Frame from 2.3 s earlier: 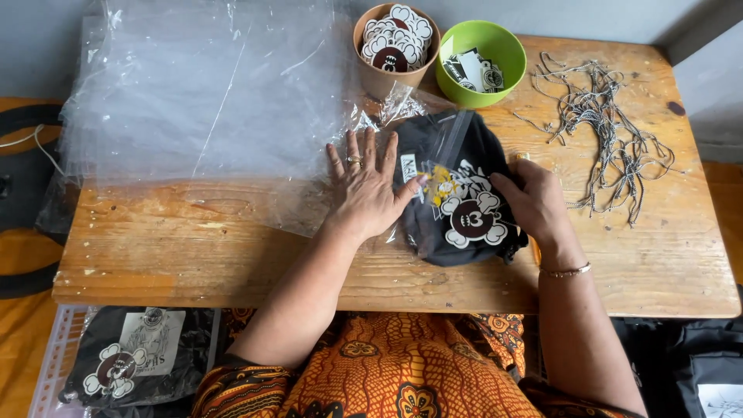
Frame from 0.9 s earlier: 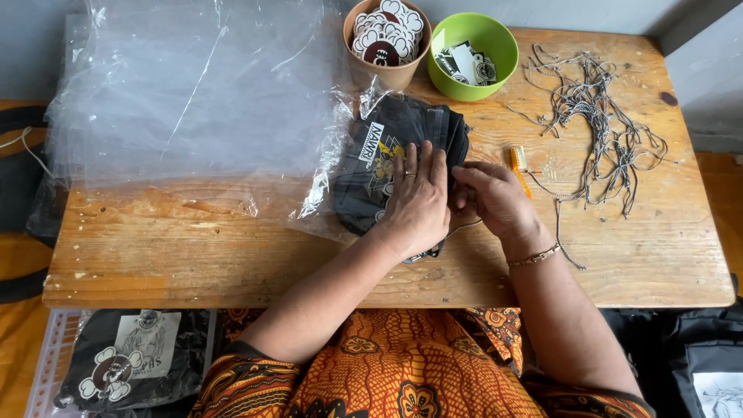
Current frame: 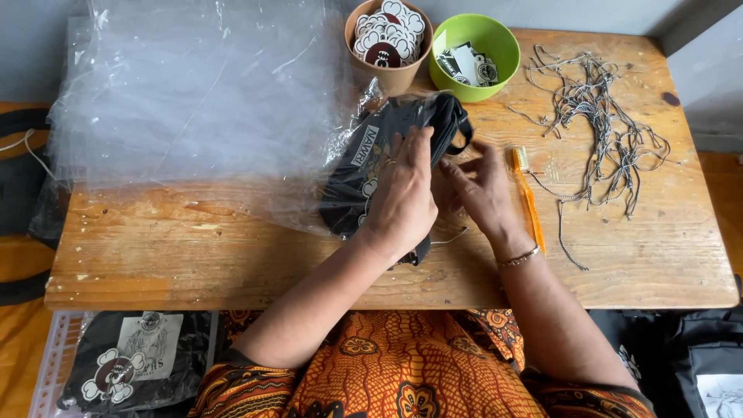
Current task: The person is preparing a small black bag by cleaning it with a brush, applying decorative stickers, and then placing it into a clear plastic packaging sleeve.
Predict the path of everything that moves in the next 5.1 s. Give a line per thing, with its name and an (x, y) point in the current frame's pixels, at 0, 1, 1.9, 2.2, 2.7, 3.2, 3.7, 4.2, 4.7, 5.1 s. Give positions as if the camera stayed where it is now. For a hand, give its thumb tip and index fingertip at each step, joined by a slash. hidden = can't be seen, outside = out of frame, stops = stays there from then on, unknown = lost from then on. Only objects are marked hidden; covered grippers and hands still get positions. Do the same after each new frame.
small black printed bag with skull tag: (389, 176) (389, 177) (396, 194) (387, 193) (372, 194) (380, 180) (382, 180) (373, 177) (412, 196) (409, 210)
clear plastic packaging sleeve: (342, 168) (343, 169) (330, 188) (331, 187) (330, 188) (348, 181) (348, 179) (344, 179) (346, 197) (357, 216)
white NAWRI sticker: (365, 146) (367, 145) (358, 152) (353, 161) (342, 165) (352, 147) (351, 154) (339, 150) (371, 167) hidden
left hand: (418, 185)/(432, 124) (428, 174)/(416, 124) (434, 127)/(426, 124) (450, 122)/(442, 128) (461, 130)/(459, 136) (454, 159)/(432, 131) (455, 193)/(451, 146) (452, 210)/(441, 142) (441, 159)/(443, 128) (449, 140)/(439, 143)
right hand: (438, 158)/(475, 144) (421, 176)/(416, 169) (428, 168)/(426, 170) (426, 170)/(424, 170) (421, 199)/(422, 187) (416, 177)/(417, 171) (429, 194)/(425, 177) (435, 174)/(423, 169) (475, 180)/(462, 169) (461, 166)/(453, 167)

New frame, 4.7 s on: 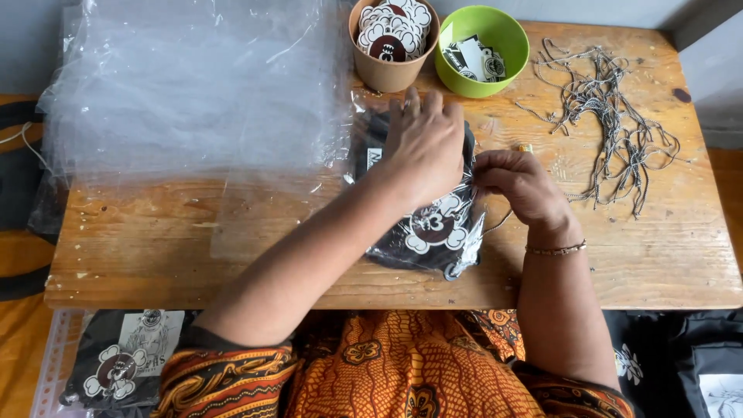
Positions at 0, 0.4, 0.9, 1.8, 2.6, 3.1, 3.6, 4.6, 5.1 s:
small black printed bag with skull tag: (416, 194) (412, 208) (404, 208) (404, 203) (401, 207) (403, 210) (404, 206) (411, 199) (433, 194)
clear plastic packaging sleeve: (348, 195) (360, 215) (359, 215) (361, 212) (360, 215) (362, 218) (374, 216) (402, 211) (422, 216)
white NAWRI sticker: (374, 165) hidden hidden hidden hidden hidden (355, 210) (381, 225) (429, 231)
left hand: (446, 157)/(448, 125) (454, 136)/(443, 140) (421, 111)/(413, 112) (465, 194)/(463, 189) (469, 183)/(466, 183) (452, 136)/(447, 111) (416, 124)/(401, 119) (392, 106)/(392, 115) (414, 113)/(405, 125)
right hand: (480, 177)/(467, 167) (466, 163)/(458, 165) (445, 218)/(463, 199) (487, 194)/(478, 191) (467, 193)/(467, 195) (458, 209)/(457, 193) (457, 197)/(451, 188) (444, 171)/(436, 161) (444, 141)/(436, 139)

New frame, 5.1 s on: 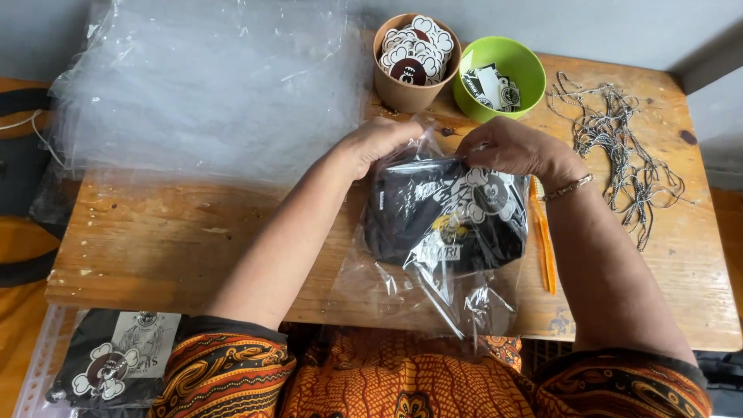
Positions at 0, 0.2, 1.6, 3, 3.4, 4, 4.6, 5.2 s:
small black printed bag with skull tag: (443, 216) (438, 223) (426, 217) (427, 215) (429, 209) (423, 221) (428, 218) (438, 201)
clear plastic packaging sleeve: (432, 237) (429, 240) (412, 241) (415, 236) (422, 231) (425, 231) (431, 232) (428, 214)
white NAWRI sticker: (438, 252) (431, 265) (411, 257) (411, 255) (417, 249) (418, 265) (424, 264) (416, 242)
left hand: (433, 136)/(421, 145) (432, 122)/(420, 133) (417, 119)/(415, 128) (455, 189)/(440, 163) (454, 144)/(449, 138) (456, 172)/(438, 148) (405, 146)/(358, 123) (410, 109)/(403, 113)
right hand: (458, 164)/(450, 161) (452, 178)/(450, 168) (436, 190)/(436, 173) (457, 169)/(465, 150) (474, 166)/(474, 151) (487, 134)/(497, 126) (498, 147)/(499, 145) (525, 132)/(524, 141)

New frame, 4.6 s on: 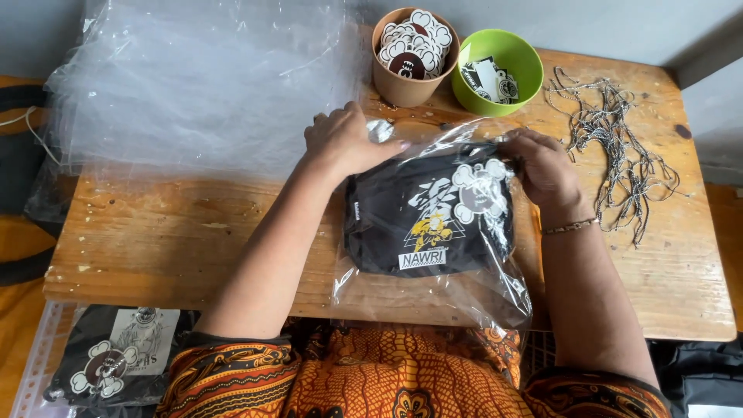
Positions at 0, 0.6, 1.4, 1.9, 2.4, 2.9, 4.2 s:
small black printed bag with skull tag: (427, 211) (437, 194) (448, 192) (424, 235) (422, 247) (424, 231) (430, 222)
clear plastic packaging sleeve: (430, 225) (427, 207) (448, 190) (418, 235) (417, 238) (418, 217) (432, 201)
white NAWRI sticker: (423, 258) (415, 236) (428, 239) (413, 303) (421, 332) (410, 307) (430, 282)
left hand: (404, 139)/(357, 117) (409, 102)/(403, 106) (418, 134)/(409, 134) (399, 150)/(390, 148) (396, 146)/(387, 149) (407, 130)/(407, 108) (388, 145)/(388, 135)
right hand: (496, 141)/(497, 140) (523, 125)/(522, 134) (572, 95)/(576, 107) (455, 167)/(466, 167) (438, 200)/(451, 169) (440, 182)/(449, 153) (448, 186)/(457, 150)

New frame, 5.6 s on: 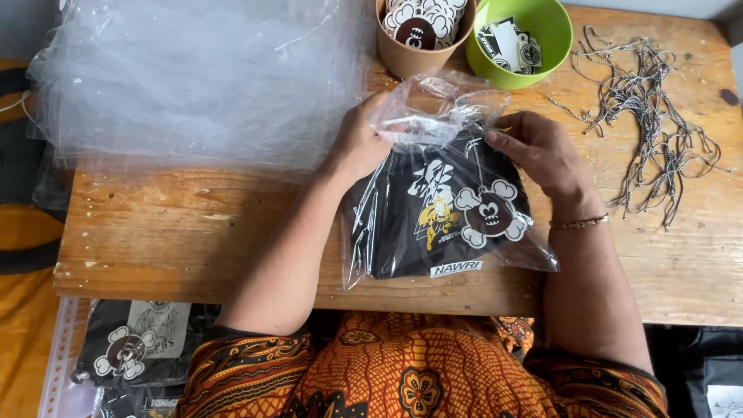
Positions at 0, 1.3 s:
clear plastic packaging sleeve: (439, 188) (434, 164)
left hand: (409, 129)/(403, 116) (407, 130)/(340, 88)
right hand: (477, 139)/(489, 123) (510, 127)/(503, 142)

